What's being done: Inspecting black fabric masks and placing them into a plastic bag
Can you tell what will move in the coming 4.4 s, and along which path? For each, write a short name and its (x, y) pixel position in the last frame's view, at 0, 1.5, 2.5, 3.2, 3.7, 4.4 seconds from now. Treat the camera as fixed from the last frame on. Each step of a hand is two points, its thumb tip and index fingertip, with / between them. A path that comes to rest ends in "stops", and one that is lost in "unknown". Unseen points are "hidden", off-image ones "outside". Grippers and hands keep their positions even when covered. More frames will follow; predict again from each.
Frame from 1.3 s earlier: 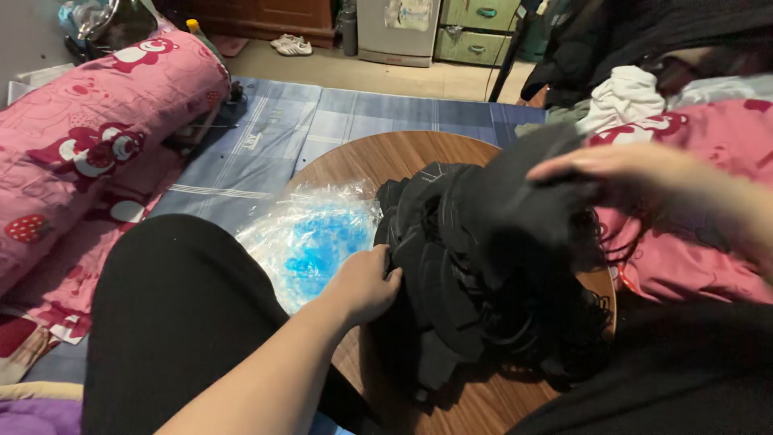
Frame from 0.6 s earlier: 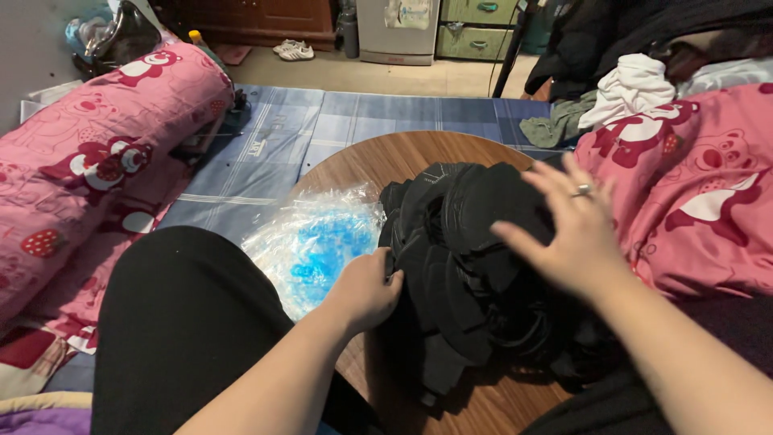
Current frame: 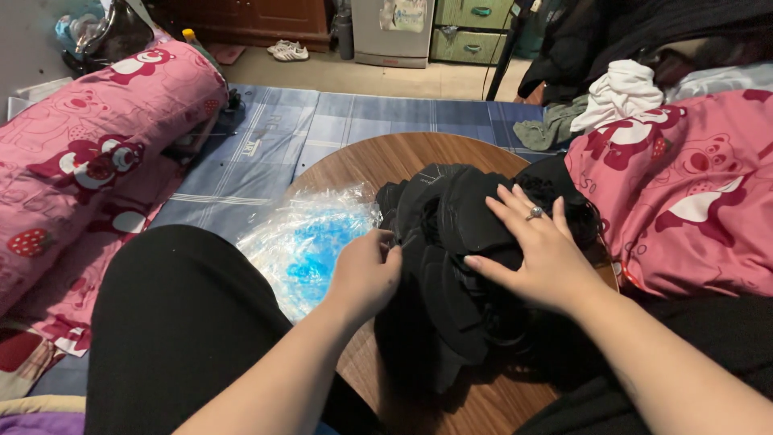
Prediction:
black fabric mask: (486, 217) (526, 181) (366, 201) (395, 225) (418, 258) (431, 263)
black fabric mask: hidden hidden (482, 216) (528, 202) (452, 237) (454, 250)
left hand: (399, 247)/(392, 237) (387, 210)/(407, 234) (363, 183)/(383, 197) (387, 201)/(398, 206) (447, 255)/(462, 253) (423, 188)/(464, 232)
right hand: (472, 264)/(486, 201) (568, 146)/(576, 155) (482, 263)/(495, 199) (553, 188)/(540, 162) (480, 215)/(479, 200) (472, 227)/(473, 203)

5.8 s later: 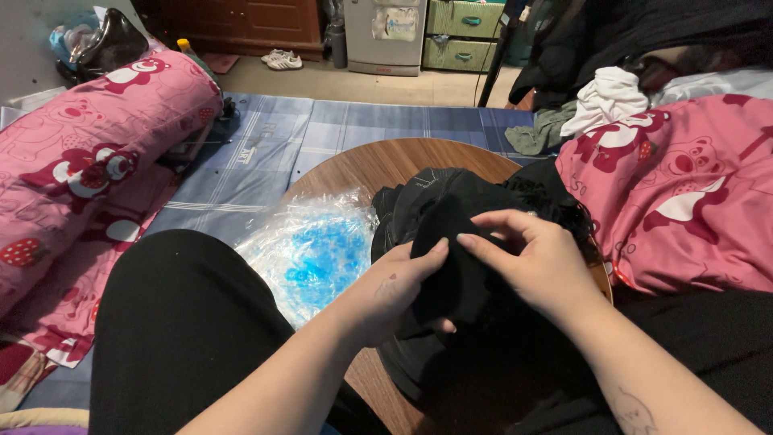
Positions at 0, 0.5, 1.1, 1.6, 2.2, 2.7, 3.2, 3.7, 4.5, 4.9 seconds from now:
black fabric mask: (447, 263) (402, 218) (364, 209) (403, 224) (441, 273) (447, 273) (461, 269) (458, 270) (439, 244) (403, 224)
black fabric mask: hidden hidden (477, 226) (545, 187) (471, 260) (471, 261) (466, 264) (463, 267) hidden hidden
left hand: (454, 240)/(463, 261) (390, 200)/(405, 228) (346, 195)/(359, 204) (392, 205)/(404, 224) (433, 214)/(463, 252) (468, 227)/(487, 265) (482, 260)/(478, 276) (485, 256)/(478, 284) (431, 210)/(441, 241) (384, 195)/(405, 224)
right hand: (464, 240)/(472, 222) (483, 225)/(495, 241) (466, 268)/(486, 222) (595, 161)/(589, 197) (483, 221)/(487, 227) (477, 221)/(478, 228) (472, 225)/(478, 232) (475, 233)/(469, 214) (474, 245)/(482, 206) (493, 225)/(506, 198)

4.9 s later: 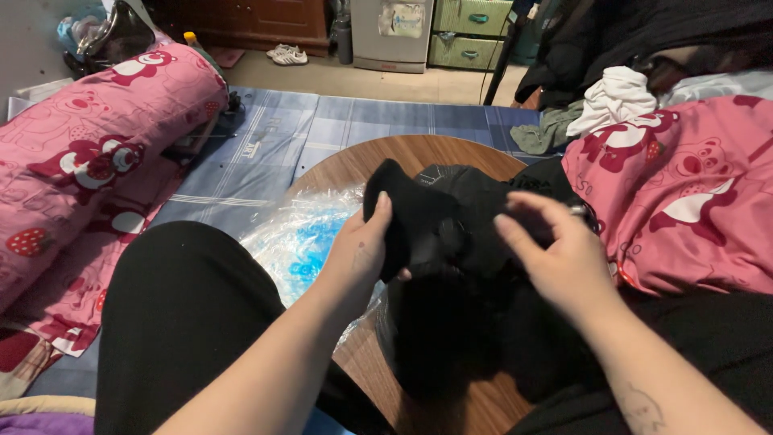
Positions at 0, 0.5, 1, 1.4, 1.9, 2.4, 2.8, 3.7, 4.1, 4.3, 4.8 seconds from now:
black fabric mask: (408, 220) (387, 214) (390, 215) (402, 221) (420, 249) (449, 268) (433, 250) (459, 260) (460, 263) (460, 262) (460, 276)
black fabric mask: (543, 350) (543, 350) (537, 349) (504, 236) (461, 221) (477, 249) (509, 218) (465, 256) hidden hidden hidden
left hand: (390, 191)/(410, 219) (365, 189)/(391, 207) (371, 191)/(397, 207) (389, 192)/(416, 211) (405, 188)/(453, 225) (460, 237)/(472, 257) (454, 227)/(463, 247) (475, 238)/(472, 256) (468, 244)/(468, 267) (470, 245)/(461, 265) (476, 259)/(465, 277)
right hand: (499, 222)/(512, 195) (541, 285)/(570, 290) (516, 336)/(524, 315) (529, 204)/(549, 193) (472, 263)/(451, 244) (483, 230)/(494, 216) (548, 176)/(547, 182) (474, 229)/(475, 203) (482, 217)/(489, 206) (474, 235)/(473, 214) (466, 231)/(455, 209)

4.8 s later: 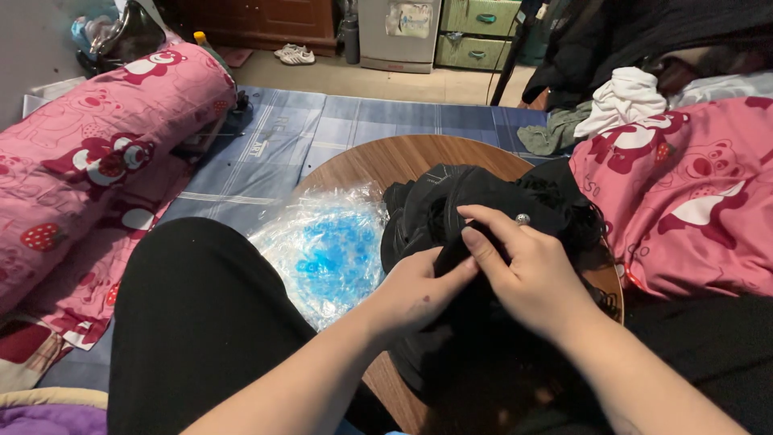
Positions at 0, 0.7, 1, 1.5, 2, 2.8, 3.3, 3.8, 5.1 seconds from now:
black fabric mask: (465, 275) (416, 220) (413, 226) (367, 216) (399, 225) (428, 269) (436, 273) (433, 265) (441, 272)
black fabric mask: hidden hidden hidden (485, 220) (485, 220) (485, 220) (487, 226) (500, 208) (450, 270)
left hand: (481, 259)/(470, 277) (397, 193)/(411, 230) (392, 194)/(407, 228) (347, 190)/(360, 213) (380, 200)/(393, 224) (418, 233)/(446, 266) (424, 233)/(443, 264) (407, 220)/(455, 259) (447, 258)/(452, 270)
right hand: (471, 230)/(460, 209) (488, 242)/(491, 226) (482, 236)/(485, 226) (468, 266)/(488, 215) (480, 240)/(507, 198) (475, 240)/(506, 185) (496, 222)/(494, 210) (544, 171)/(539, 168) (455, 243)/(450, 221)

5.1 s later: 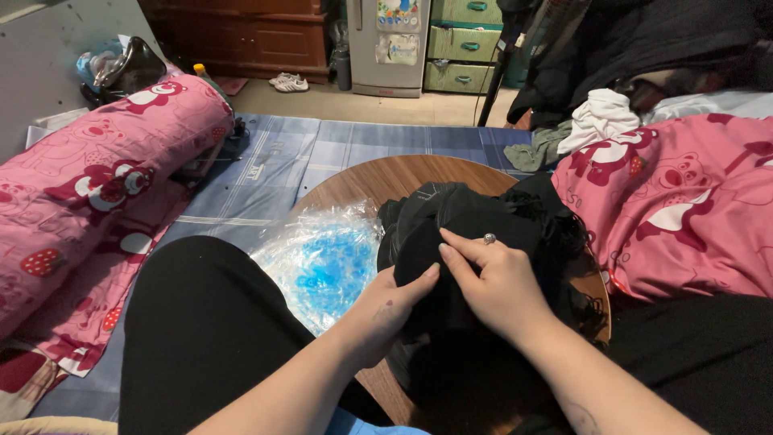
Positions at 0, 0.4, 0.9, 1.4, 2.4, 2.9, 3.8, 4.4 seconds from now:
black fabric mask: (435, 280) (447, 292) (427, 269) (416, 271) (441, 294) stops
left hand: (439, 266)/(445, 278) (451, 281)/(447, 300) (429, 230)/(441, 263) (398, 237)/(407, 269) (432, 258)/(446, 294) (432, 257)/(441, 299) (430, 260)/(440, 301) (428, 255)/(439, 296)
right hand: (446, 253)/(441, 232) (448, 253)/(435, 239) (438, 267)/(443, 221) (473, 236)/(474, 226) (466, 265)/(483, 225) (476, 265)/(481, 245) (462, 257)/(480, 237) (495, 241)/(490, 227)

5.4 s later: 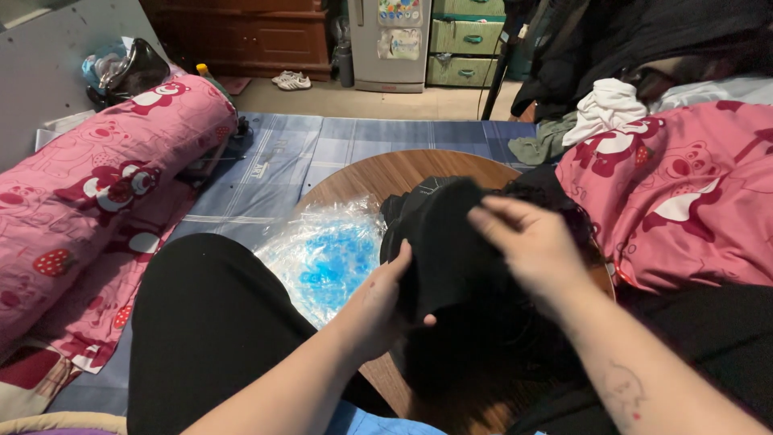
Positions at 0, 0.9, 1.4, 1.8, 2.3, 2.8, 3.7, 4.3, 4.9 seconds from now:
black fabric mask: (425, 284) (440, 277) (435, 274) (449, 286) (442, 270) (425, 267) (462, 316) stops
black fabric mask: (459, 242) (445, 269) (441, 270) hidden hidden hidden hidden hidden hidden
left hand: (409, 238)/(448, 266) (436, 250)/(445, 266) (430, 242)/(450, 258) (448, 265)/(452, 287) (429, 247)/(443, 274) (417, 222)/(419, 256) (458, 290)/(460, 322) (456, 283)/(464, 315) (456, 285)/(458, 319)
right hand: (474, 216)/(478, 198) (440, 247)/(446, 227) (450, 246)/(441, 227) (456, 248)/(435, 224) (451, 257)/(453, 206) (471, 229)/(469, 221) (468, 260)/(487, 222) (487, 269)/(480, 234) (490, 277)/(481, 220)

